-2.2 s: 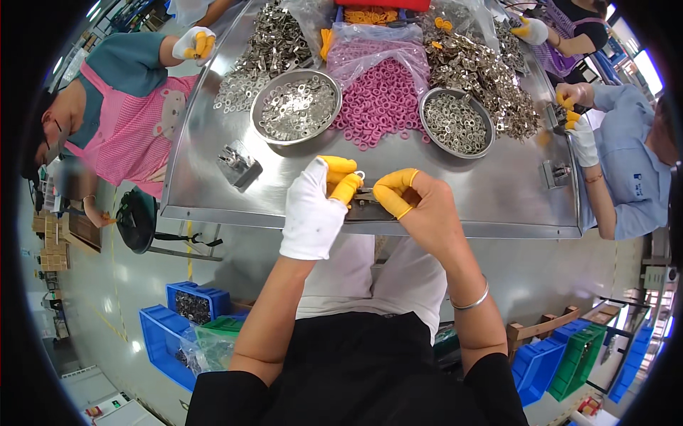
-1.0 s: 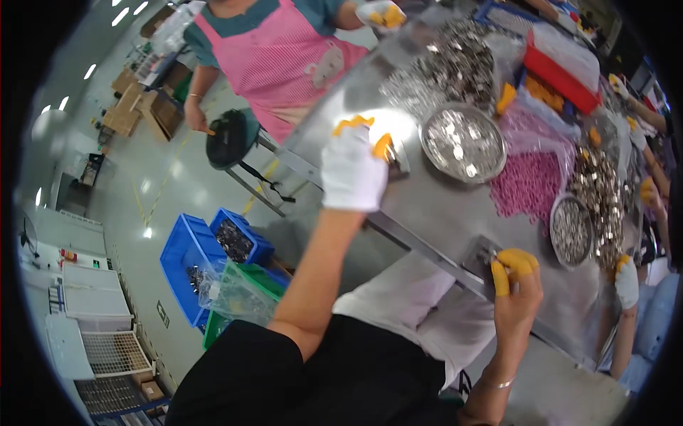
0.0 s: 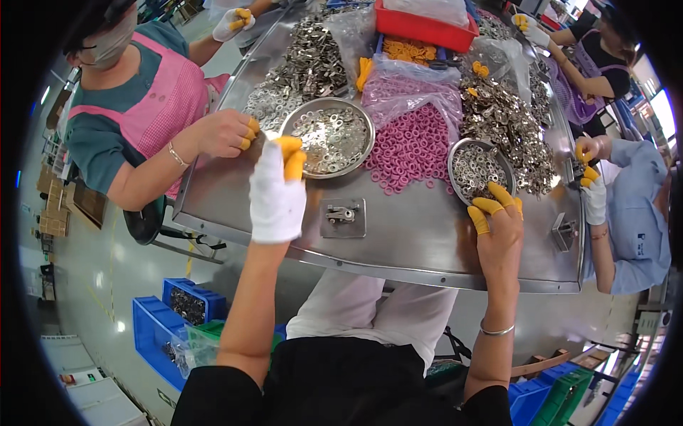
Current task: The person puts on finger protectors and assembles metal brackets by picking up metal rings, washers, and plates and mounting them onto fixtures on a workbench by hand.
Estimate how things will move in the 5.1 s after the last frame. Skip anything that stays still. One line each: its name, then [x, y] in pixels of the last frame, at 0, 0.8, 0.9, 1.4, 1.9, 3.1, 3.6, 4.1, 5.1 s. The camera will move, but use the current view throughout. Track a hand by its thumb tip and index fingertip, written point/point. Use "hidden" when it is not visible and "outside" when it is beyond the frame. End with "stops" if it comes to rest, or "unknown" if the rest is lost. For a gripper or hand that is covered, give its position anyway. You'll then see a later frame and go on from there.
metal fixture with bracket: [343, 217] [343, 217] [343, 217] [343, 217] [384, 254] [565, 227] hidden hidden hidden
metal fixture with bracket: hidden [233, 101] [233, 101] [233, 101] [233, 101] [233, 101] [301, 211] [392, 240] [392, 240]
left hand: [295, 161]/[296, 147] [372, 237]/[379, 222] [381, 237]/[390, 224] [390, 245]/[405, 222] [364, 231]/[371, 210] [385, 239]/[389, 227] [273, 206]/[274, 193] [363, 222]/[368, 209] [387, 234]/[387, 224]
right hand: [478, 212]/[479, 198] [408, 234]/[407, 214] [431, 213]/[433, 193] [421, 237]/[426, 222] [377, 248]/[381, 228] [424, 231]/[431, 226] [417, 236]/[423, 233] [400, 236]/[402, 223] [423, 232]/[427, 221]

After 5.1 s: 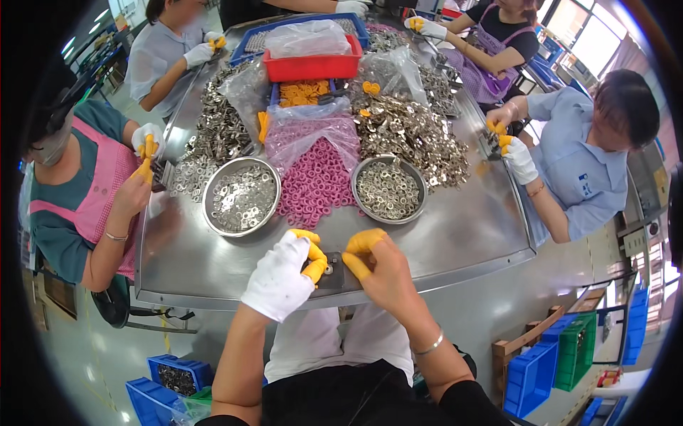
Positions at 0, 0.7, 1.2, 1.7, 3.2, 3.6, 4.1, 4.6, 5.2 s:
metal fixture with bracket: [329, 272] [319, 276] [324, 281] [477, 214] [477, 214] hidden hidden hidden hidden
left hand: [316, 268]/[315, 259] [260, 261]/[261, 243] [241, 219]/[240, 208] [214, 212]/[212, 200] [312, 278]/[313, 263] [312, 277]/[316, 261] [305, 271]/[311, 260] [295, 265]/[300, 251] [253, 214]/[251, 205]
right hand: [351, 256]/[352, 246] [337, 276]/[331, 266] [324, 280]/[317, 261] [395, 224]/[394, 212] [335, 240]/[333, 217] [337, 237]/[338, 220] [342, 249]/[343, 237] [316, 283]/[313, 264] [407, 222]/[404, 208]

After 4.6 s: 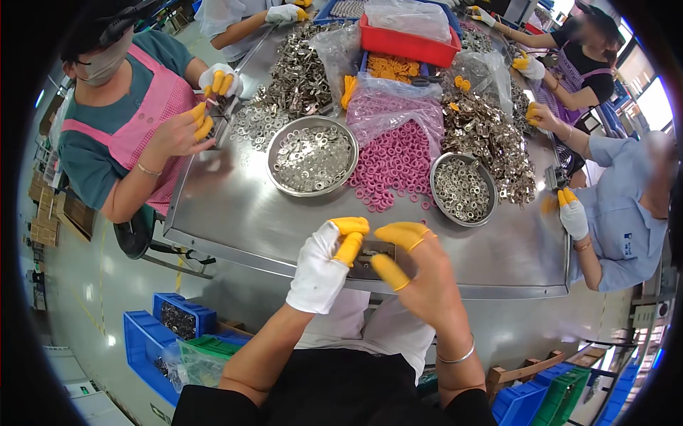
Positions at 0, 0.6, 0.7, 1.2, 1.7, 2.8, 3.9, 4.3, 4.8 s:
metal fixture with bracket: [216, 132] [216, 132] [216, 132] [216, 132] [216, 132] [216, 132] [216, 132] [451, 255] [532, 242]
metal fixture with bracket: hidden hidden hidden hidden hidden [252, 220] [252, 220] [259, 221] [313, 240]
left hand: [353, 239]/[362, 227] [319, 176]/[319, 167] [327, 168]/[330, 162] [307, 166]/[315, 150] [337, 197]/[341, 179] [351, 241]/[356, 226] [351, 247]/[357, 229] [261, 204]/[254, 190] [318, 172]/[319, 164]
right hand: [373, 264]/[376, 243] [470, 226]/[471, 211] [458, 224]/[458, 211] [421, 249]/[425, 245] [422, 247]/[426, 245] [381, 259]/[381, 251] [375, 256]/[380, 239] [448, 248]/[453, 229] [459, 223]/[463, 210]

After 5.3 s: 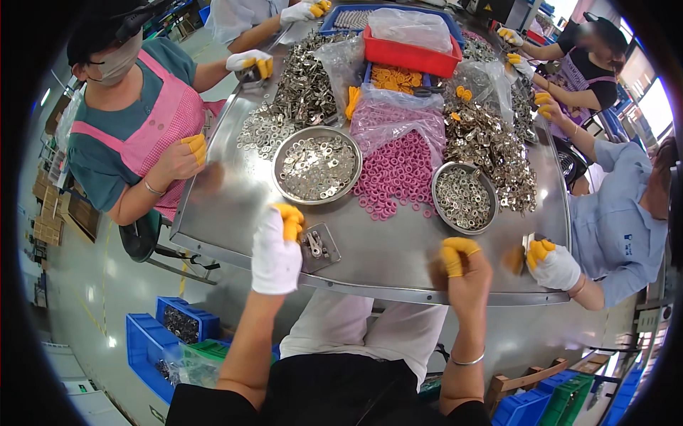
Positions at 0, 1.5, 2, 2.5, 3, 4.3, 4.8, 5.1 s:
metal fixture with bracket: [318, 247] [318, 247] [318, 247] [376, 273] [549, 242] stops
left hand: [296, 225]/[296, 214] [365, 262]/[371, 255] [354, 260]/[370, 247] [349, 253]/[361, 237] [304, 222]/[299, 207] [356, 248]/[357, 238] [370, 256]/[369, 246] [352, 254]/[363, 238]
right hand: [448, 253]/[449, 243] [389, 271]/[390, 257] [391, 274]/[387, 259] [371, 272]/[372, 256] [469, 236]/[473, 220] [404, 223]/[402, 212] [387, 266]/[388, 255] [383, 273]/[383, 258]

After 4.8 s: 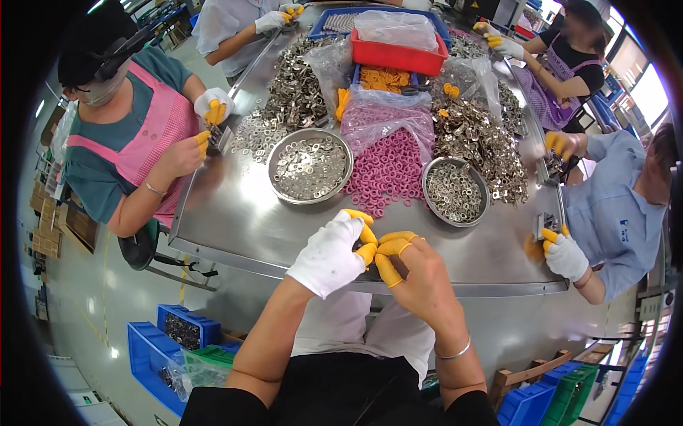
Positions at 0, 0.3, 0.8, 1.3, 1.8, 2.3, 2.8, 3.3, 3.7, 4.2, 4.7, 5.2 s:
metal fixture with bracket: [369, 266] [369, 266] [353, 260] [543, 231] [543, 231] [543, 231] [543, 231] [543, 231] [543, 231] [543, 231] [543, 231] hidden
metal fixture with bracket: [217, 138] [217, 138] [217, 138] [217, 138] [217, 138] [329, 247] [388, 261] [386, 255] [380, 264] [380, 264] [376, 267] [543, 225]
left hand: [363, 253]/[362, 243] [346, 251]/[356, 235] [339, 250]/[346, 229] [314, 177]/[312, 170] [343, 222]/[348, 209] [310, 234]/[311, 224] [355, 251]/[362, 238] [362, 245]/[368, 231] [373, 246]/[380, 237] [375, 260]/[385, 249] [352, 244]/[360, 226] [312, 217]/[311, 211]
right hand: [381, 261]/[381, 250] [377, 268]/[377, 254] [354, 263]/[356, 243] [461, 230]/[468, 210] [449, 229]/[450, 221] [376, 258]/[376, 250] [388, 248]/[388, 240] [410, 249]/[408, 234] [415, 232]/[416, 216] [396, 262]/[396, 248] [377, 267]/[379, 246] [451, 225]/[456, 213]

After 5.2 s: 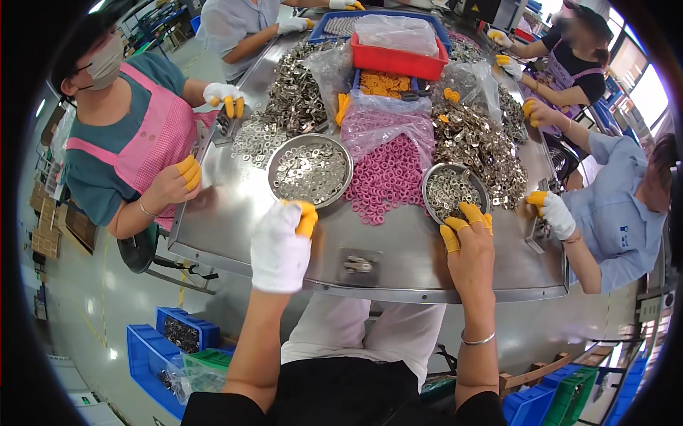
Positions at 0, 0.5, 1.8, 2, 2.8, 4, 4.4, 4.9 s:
metal fixture with bracket: [360, 266] [360, 266] [360, 266] [360, 266] [368, 278] [466, 259] [537, 232] [537, 232]
left hand: [309, 224]/[307, 218] [311, 182]/[310, 174] [361, 263]/[369, 244] [355, 263]/[361, 244] [349, 268]/[356, 248] [296, 175]/[300, 167] [286, 174]/[288, 166] [341, 242]/[342, 232]
right hand: [449, 230]/[454, 218] [391, 267]/[389, 260] [393, 275]/[388, 262] [391, 276]/[388, 265] [373, 274]/[377, 254] [460, 265]/[470, 246] [444, 231]/[448, 220] [452, 230]/[454, 221]

